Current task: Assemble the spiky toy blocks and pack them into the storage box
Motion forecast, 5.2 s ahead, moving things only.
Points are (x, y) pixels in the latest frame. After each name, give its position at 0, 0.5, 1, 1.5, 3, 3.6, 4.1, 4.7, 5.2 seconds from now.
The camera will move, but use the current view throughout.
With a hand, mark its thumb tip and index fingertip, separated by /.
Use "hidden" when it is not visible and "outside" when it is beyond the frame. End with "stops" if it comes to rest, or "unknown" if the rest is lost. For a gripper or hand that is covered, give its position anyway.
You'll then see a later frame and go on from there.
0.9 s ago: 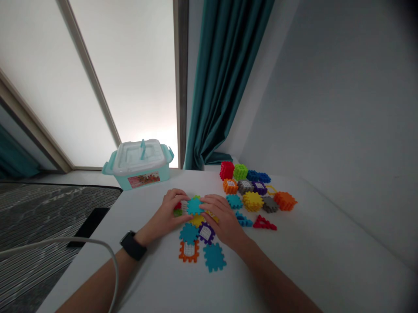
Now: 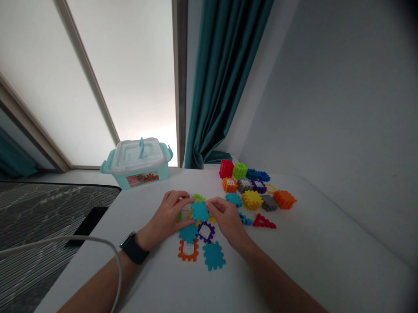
teal spiky square tile: (201, 211) (197, 206) (196, 206) (198, 207) (199, 204) (219, 199) (236, 197) stops
left hand: (195, 221)/(195, 202) (192, 217)/(192, 199) (190, 216)/(191, 199) (189, 213)/(190, 197) (192, 214)/(193, 199) (213, 208)/(214, 195) (232, 204)/(230, 193) stops
right hand: (205, 203)/(204, 208) (211, 203)/(206, 199) (208, 211)/(200, 208) (208, 208)/(206, 209) (208, 213)/(203, 206) (229, 207)/(224, 199) (264, 198)/(258, 189) stops

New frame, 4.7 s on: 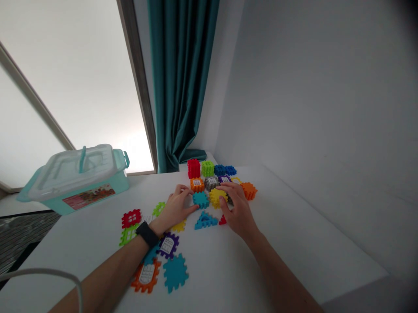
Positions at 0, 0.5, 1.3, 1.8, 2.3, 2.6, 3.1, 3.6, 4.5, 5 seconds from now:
yellow spiky square tile: (178, 227) (178, 227) (178, 227) (178, 227) (178, 227) (178, 227) (157, 229) (155, 228) (159, 223) (164, 223)
left hand: (197, 207)/(195, 195) (197, 207)/(194, 195) (193, 205)/(194, 197) (166, 216)/(169, 212) (142, 231)/(151, 226) (145, 236)/(151, 233) (144, 237)/(148, 237) (140, 240)/(145, 231) (143, 232)/(145, 230) (153, 239)/(152, 219)
right hand: (223, 198)/(216, 189) (222, 199)/(216, 190) (216, 204)/(209, 197) (200, 212)/(193, 210) (171, 228)/(165, 224) (162, 233)/(152, 231) (164, 241)/(154, 237) (166, 239)/(154, 234) (164, 228)/(159, 230) (163, 221)/(167, 219)

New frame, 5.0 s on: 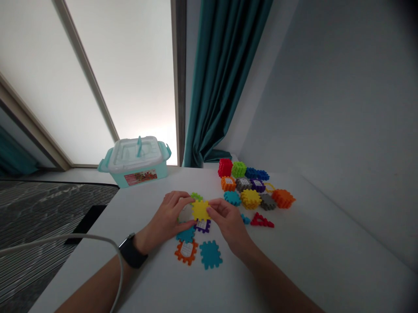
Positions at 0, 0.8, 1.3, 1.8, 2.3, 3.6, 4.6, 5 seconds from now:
yellow spiky square tile: (201, 210) (195, 206) (198, 205) (202, 216) (196, 207) (198, 210) (201, 206) (215, 208)
left hand: (194, 221)/(195, 203) (188, 217)/(191, 200) (193, 217)/(190, 203) (195, 224)/(198, 206) (192, 218)/(191, 203) (191, 213)/(193, 214) (194, 216)/(195, 200) (206, 217)/(207, 202)
right hand: (206, 207)/(206, 207) (206, 215)/(202, 210) (206, 211)/(205, 202) (208, 210)/(203, 206) (207, 216)/(201, 210) (209, 214)/(203, 215) (207, 215)/(205, 207) (220, 216)/(217, 209)

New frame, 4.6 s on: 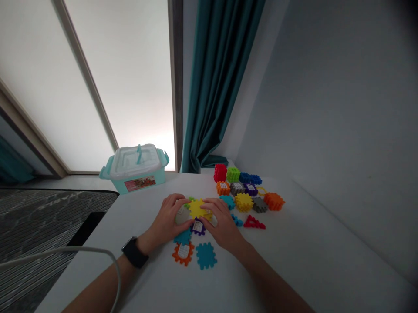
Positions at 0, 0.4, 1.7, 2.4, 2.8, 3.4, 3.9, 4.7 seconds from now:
yellow spiky square tile: (197, 209) (208, 210) (246, 199) (246, 199) (246, 199) stops
left hand: (190, 219)/(191, 204) (202, 219)/(202, 206) (237, 205)/(241, 200) (237, 205)/(242, 200) (237, 204)/(240, 200) (225, 201)/(228, 199) (192, 205)/(194, 204) (170, 210)/(172, 204)
right hand: (202, 217)/(200, 210) (214, 218)/(211, 211) (251, 203)/(247, 198) (252, 204)/(248, 198) (253, 205)/(249, 197) (242, 205)/(237, 201) (214, 208)/(210, 204) (191, 229)/(185, 225)

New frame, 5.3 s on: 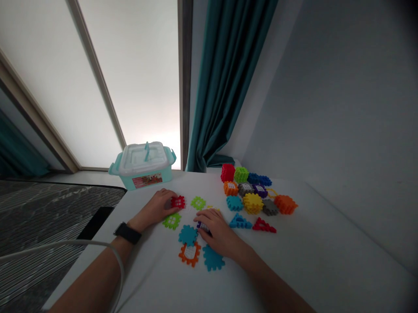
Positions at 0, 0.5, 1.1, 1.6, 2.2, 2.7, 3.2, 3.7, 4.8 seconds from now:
red spiky window tile: (178, 203) (194, 213) (199, 208) (199, 208) (200, 209) (203, 210) (200, 209) (199, 211) (196, 210)
left hand: (179, 208)/(179, 201) (193, 221)/(194, 214) (191, 220)/(194, 201) (190, 215)/(193, 204) (191, 216)/(194, 208) (195, 221)/(197, 199) (195, 220)/(195, 203) (194, 221)/(197, 203) (187, 207)/(189, 206)
right hand: (201, 229)/(193, 223) (203, 223)/(198, 210) (208, 218)/(203, 210) (208, 219)/(203, 211) (210, 217)/(205, 213) (211, 207)/(209, 209) (207, 218)/(204, 202) (206, 221)/(200, 206) (205, 222)/(200, 205)

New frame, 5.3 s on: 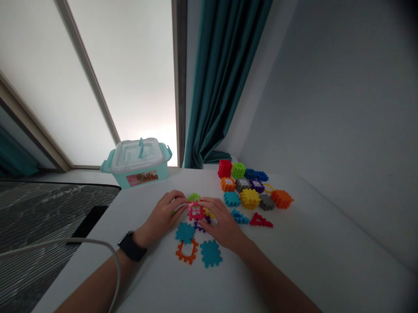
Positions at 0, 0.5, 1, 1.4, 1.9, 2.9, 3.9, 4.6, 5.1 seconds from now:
red spiky window tile: (196, 210) (198, 209) (199, 208) (202, 204) (221, 194) (227, 162) stops
left hand: (184, 207)/(190, 204) (190, 218)/(193, 201) (191, 218)/(193, 202) (194, 214)/(197, 199) (213, 203)/(214, 190) (215, 191)/(215, 188) (215, 192)/(215, 188) (214, 191)/(214, 188) (215, 196)/(216, 194)
right hand: (201, 221)/(196, 204) (202, 220)/(198, 204) (206, 218)/(199, 208) (207, 215)/(201, 207) (225, 204)/(220, 195) (233, 166)/(229, 161) (231, 167)/(226, 160) (232, 173)/(228, 166) (229, 191)/(224, 185)

